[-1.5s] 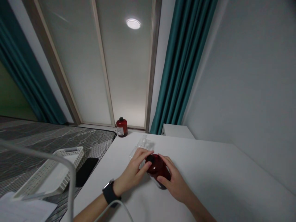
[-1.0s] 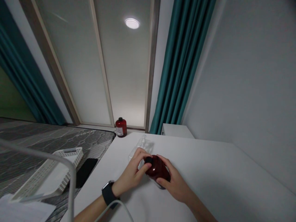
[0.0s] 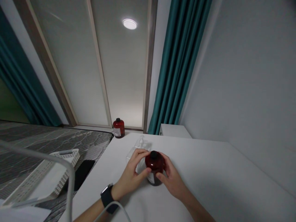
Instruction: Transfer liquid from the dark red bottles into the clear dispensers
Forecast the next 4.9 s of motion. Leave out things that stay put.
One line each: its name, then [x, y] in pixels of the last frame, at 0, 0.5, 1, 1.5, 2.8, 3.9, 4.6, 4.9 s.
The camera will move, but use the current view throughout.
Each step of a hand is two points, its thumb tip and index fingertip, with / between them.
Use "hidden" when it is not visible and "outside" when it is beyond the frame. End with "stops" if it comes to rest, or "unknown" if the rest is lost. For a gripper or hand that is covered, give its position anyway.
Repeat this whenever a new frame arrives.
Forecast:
right hand: [156, 173]/[157, 154] [157, 174]/[156, 156] [166, 157]/[163, 150] [162, 154]/[162, 146] [161, 160]/[160, 150] [160, 161]/[158, 152] [157, 161]/[155, 152] [155, 160]/[155, 151]

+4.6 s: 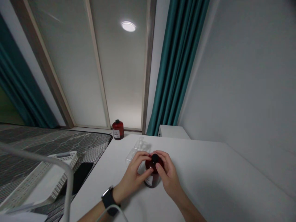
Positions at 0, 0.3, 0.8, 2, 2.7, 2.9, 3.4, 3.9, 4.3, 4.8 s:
dark red bottle: [153, 171] [153, 171] [153, 172] [154, 171] [153, 171] [153, 171] [153, 171] [158, 152] [158, 147] [159, 146]
black bottle cap: [155, 158] [155, 157] [166, 151] [168, 158] stops
clear square dispenser bottle: [131, 157] [131, 157] [131, 157] [131, 157] [131, 157] [131, 157] [134, 160] [136, 159] [141, 163] [145, 171]
white dispenser pump: [136, 148] [136, 148] [136, 148] [136, 148] [136, 148] [137, 149] [138, 150] [140, 150] [141, 155] [144, 162]
left hand: [151, 168]/[152, 160] [151, 167]/[152, 160] [151, 168]/[152, 160] [147, 165]/[152, 161] [147, 165]/[152, 162] [134, 157]/[141, 155] [138, 163]/[138, 150] [139, 167]/[138, 152] [143, 172]/[142, 156] [145, 169]/[148, 162]
right hand: [157, 162]/[155, 153] [155, 161]/[155, 152] [167, 153]/[169, 151] [170, 160]/[167, 151] [155, 166]/[153, 155] [153, 168]/[154, 154] [154, 167]/[154, 154] [159, 147]/[162, 140] [159, 142]/[162, 136] [155, 174]/[150, 154]

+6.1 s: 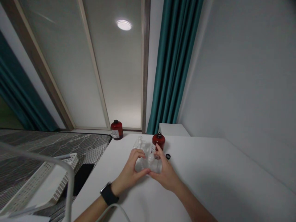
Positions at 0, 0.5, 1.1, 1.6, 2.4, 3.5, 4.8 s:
clear square dispenser bottle: [148, 165] [149, 167] [150, 169] [150, 169] [150, 167] [150, 167] [154, 169]
white dispenser pump: [151, 157] [151, 157] [153, 159] [154, 159] [154, 160] [154, 159] [164, 152]
left hand: [148, 167]/[146, 159] [148, 174]/[149, 153] [149, 175]/[149, 157] [148, 174]/[149, 156] [150, 175]/[150, 157] [150, 175]/[149, 156] [152, 178]/[152, 159]
right hand: [148, 172]/[155, 145] [149, 173]/[155, 146] [156, 162]/[159, 144] [161, 157]/[161, 145] [153, 165]/[154, 149] [153, 163]/[156, 147] [164, 152]/[165, 143]

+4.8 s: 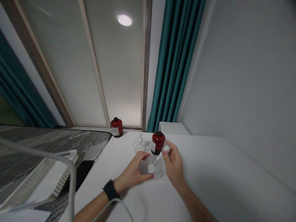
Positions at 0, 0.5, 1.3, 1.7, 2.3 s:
white dispenser pump: [164, 150] [164, 150] [168, 148] [168, 148] [176, 149]
right hand: [163, 150]/[165, 142] [164, 149]/[165, 141] [166, 147]/[167, 142] [166, 147]/[167, 142] [173, 149]/[170, 143]

